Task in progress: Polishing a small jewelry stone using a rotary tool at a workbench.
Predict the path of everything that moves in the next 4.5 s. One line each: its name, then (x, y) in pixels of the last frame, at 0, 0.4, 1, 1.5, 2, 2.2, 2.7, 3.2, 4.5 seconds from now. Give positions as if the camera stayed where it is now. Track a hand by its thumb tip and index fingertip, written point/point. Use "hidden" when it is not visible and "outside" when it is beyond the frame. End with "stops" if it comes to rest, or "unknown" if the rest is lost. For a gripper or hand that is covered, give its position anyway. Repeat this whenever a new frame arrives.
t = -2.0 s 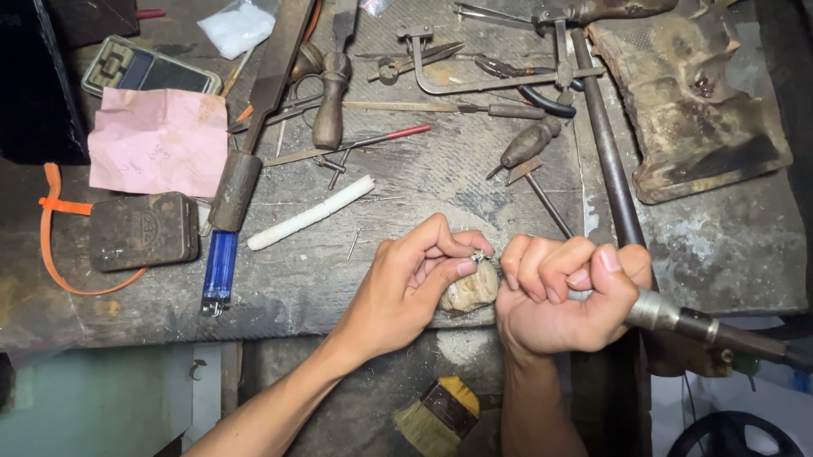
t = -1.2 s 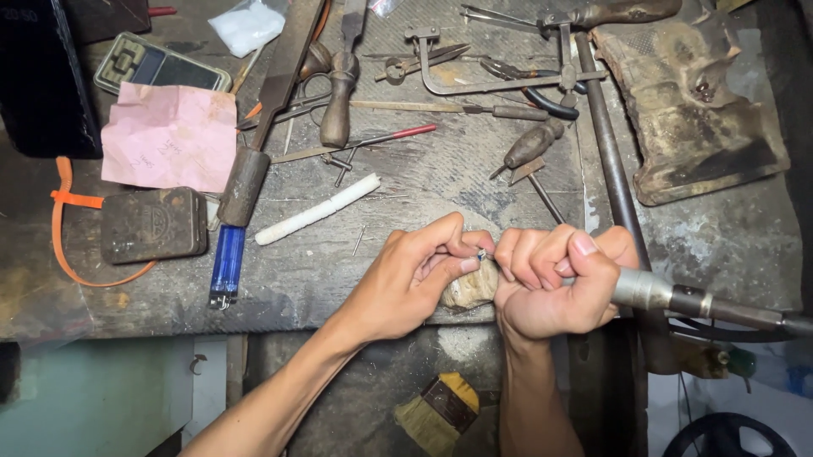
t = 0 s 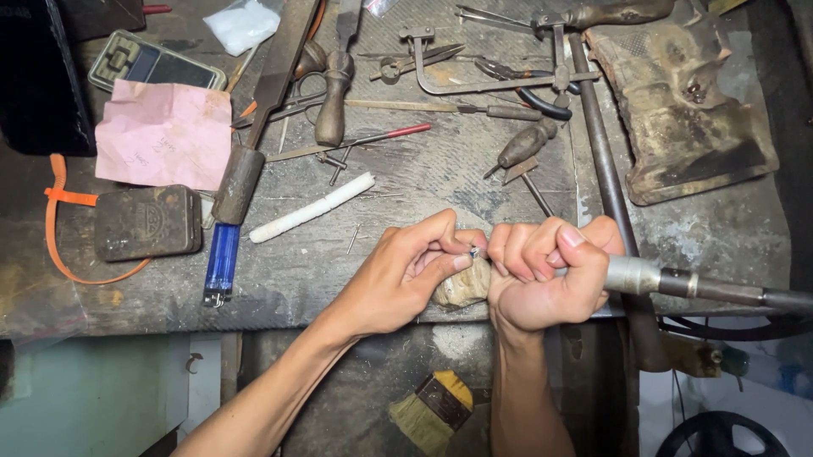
silver rotary tool handpiece: (629, 274) (626, 276) (627, 277) (624, 273) (668, 299) (705, 338) outside outside outside
silver ring with blue stone: (474, 251) (473, 250) (473, 250) (471, 250) (472, 250) (470, 252) (447, 268) hidden hidden
left hand: (464, 256)/(439, 260) (464, 256)/(440, 260) (465, 255)/(437, 260) (462, 256)/(435, 259) (460, 254)/(441, 262) (456, 255)/(443, 259) (441, 283)/(426, 262) (481, 249)/(498, 228) (511, 267)/(569, 221)
right hand: (565, 233)/(565, 269) (564, 236)/(564, 266) (562, 237)/(565, 263) (563, 237)/(562, 264) (611, 255)/(599, 284) (643, 292)/(628, 320) (799, 394)/(763, 412) (806, 386)/(767, 409) outside/(792, 401)

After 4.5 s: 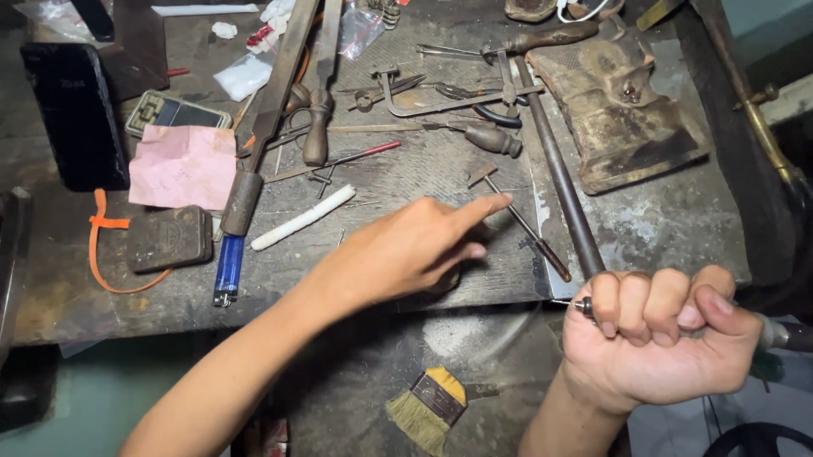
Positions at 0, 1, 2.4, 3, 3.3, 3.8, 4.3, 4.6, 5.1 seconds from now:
silver rotary tool handpiece: (766, 331) (709, 323) (596, 293) (624, 284) (616, 276) (584, 266) (580, 266) (574, 267) (572, 266)
silver ring with blue stone: hidden (373, 274) (373, 274) (378, 277) (433, 245) (441, 247) stops
white wax stick: (304, 217) (304, 217) (452, 275) (312, 215) stops
left hand: (468, 248)/(509, 205) (389, 330)/(398, 298) (435, 295)/(440, 273) (389, 296)/(388, 262) (432, 256)/(438, 223) (433, 250)/(442, 244) stops
right hand: (709, 303)/(685, 325) (663, 296)/(641, 319) (551, 254)/(544, 292) (580, 246)/(570, 280) (574, 239)/(562, 274) (551, 227)/(535, 258) (547, 225)/(534, 255) (542, 224)/(530, 254) (536, 224)/(529, 252)

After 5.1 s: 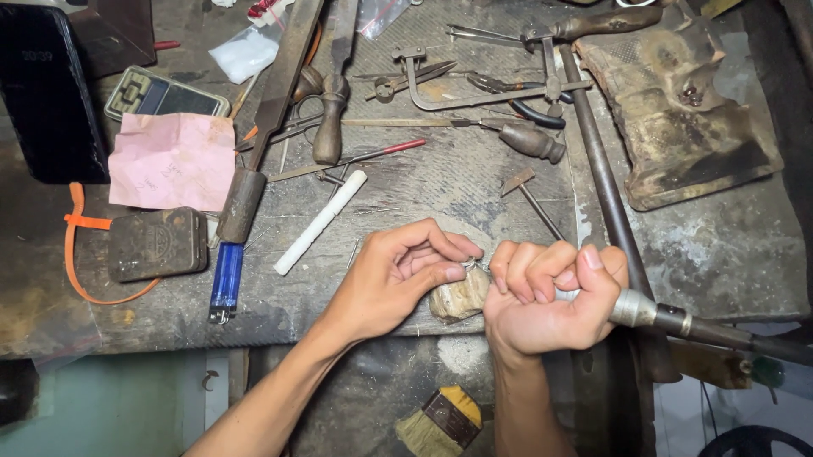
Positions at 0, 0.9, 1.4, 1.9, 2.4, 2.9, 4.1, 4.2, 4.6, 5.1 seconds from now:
left hand: (464, 272)/(466, 262) (464, 271)/(454, 272) (461, 268)/(451, 274) (464, 266)/(446, 277) (464, 265)/(443, 277) (463, 266)/(443, 278) (464, 266)/(447, 278) (464, 266)/(450, 276) (462, 269)/(458, 267) (464, 270)/(455, 273)
right hand: (589, 254)/(579, 285) (588, 252)/(578, 286) (581, 248)/(574, 282) (573, 250)/(570, 283) (567, 248)/(567, 280) (563, 245)/(565, 277) (561, 245)/(562, 277) (566, 247)/(566, 279) (576, 255)/(574, 285) (570, 255)/(569, 285)

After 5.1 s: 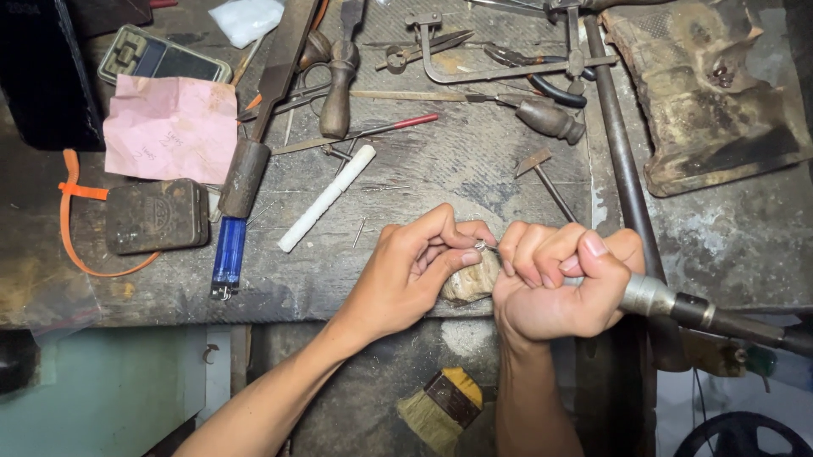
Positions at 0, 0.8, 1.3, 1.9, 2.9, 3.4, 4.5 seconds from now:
silver rotary tool handpiece: (648, 296) (640, 280) (641, 276) (642, 268) (710, 316) (800, 392) (670, 351)
silver ring with blue stone: (480, 245) (480, 245) (480, 245) (481, 245) (479, 246) (418, 256) (416, 256)
white wax stick: (327, 198) (327, 198) (327, 198) (327, 198) (327, 198) (327, 198) (469, 296)
left hand: (476, 254)/(467, 256) (475, 252)/(456, 259) (474, 252)/(459, 257) (474, 252)/(458, 259) (472, 255)/(451, 261) (422, 264)/(429, 252) (461, 319)/(463, 309)
right hand: (591, 241)/(587, 273) (573, 228)/(576, 261) (575, 227)/(578, 258) (572, 222)/(576, 253) (642, 258)/(628, 294) (720, 329)/(696, 360) (604, 302)/(591, 334)

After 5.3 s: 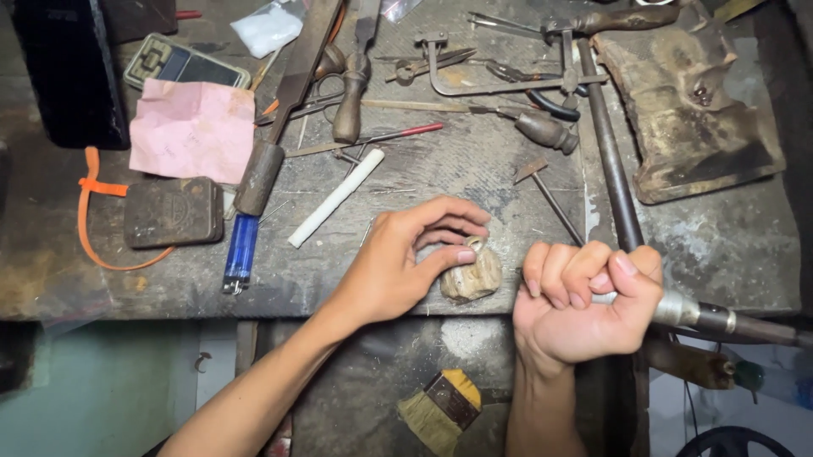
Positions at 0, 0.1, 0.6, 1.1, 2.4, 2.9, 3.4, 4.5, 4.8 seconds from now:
silver rotary tool handpiece: (673, 308) (669, 302) (643, 289) (633, 292) (635, 274) (748, 348) (802, 414) outside (730, 386)
silver ring with blue stone: (474, 245) (480, 246) (484, 243) (482, 243) (482, 242) (475, 242) (423, 246) (416, 261) (416, 261)
white wax stick: (337, 198) (337, 198) (337, 198) (337, 198) (337, 198) (337, 198) (337, 198) (341, 197) (466, 288)
left hand: (473, 252)/(485, 225) (476, 252)/(486, 238) (478, 251)/(468, 249) (475, 249)/(459, 252) (475, 250)/(458, 253) (469, 248)/(472, 242) (429, 261)/(435, 240) (340, 216)/(337, 192) (454, 318)/(462, 282)
right hand: (617, 262)/(604, 291) (614, 254)/(601, 284) (590, 241)/(582, 269) (578, 244)/(573, 270) (576, 236)/(575, 260) (684, 300)/(664, 327) outside/(778, 426) (780, 363)/(744, 387) (661, 339)/(643, 365)

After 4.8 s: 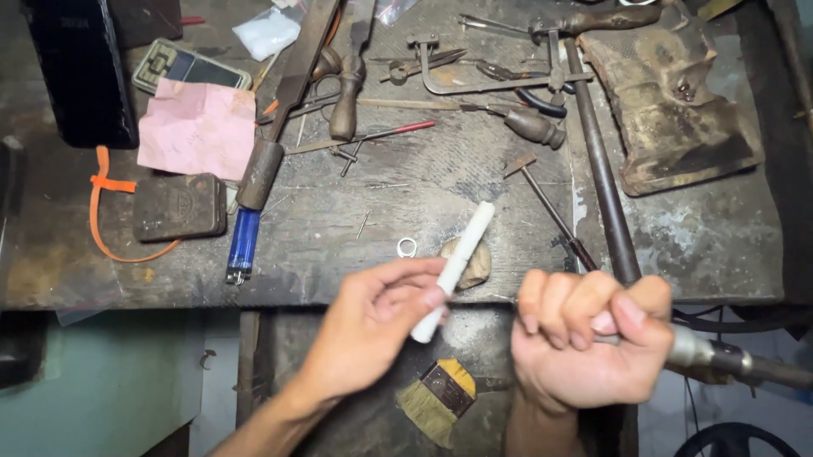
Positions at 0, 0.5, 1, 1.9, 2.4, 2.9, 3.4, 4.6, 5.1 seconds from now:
silver rotary tool handpiece: (685, 347) (637, 335) (656, 332) (664, 298) (631, 270) (619, 272) stops
silver ring with blue stone: (406, 248) (406, 248) (406, 248) (462, 230) (468, 230) stops
white wax stick: (453, 272) (470, 280) (450, 261) (322, 194) stops
left hand: (441, 298)/(451, 265) (461, 311)/(469, 282) (439, 295)/(443, 258) (464, 236)/(471, 215) (466, 238)/(476, 218) (461, 236)/(459, 237) (464, 237)/(451, 242) (461, 233)/(446, 235) (463, 233)/(446, 236)
right hand: (625, 307)/(609, 332) (575, 300)/(567, 323) (595, 297)/(582, 322) (610, 257)/(599, 287) (585, 228)/(572, 257) (576, 231)/(562, 257) (572, 228)/(562, 255) (568, 227)/(559, 253) (566, 226)/(560, 253)

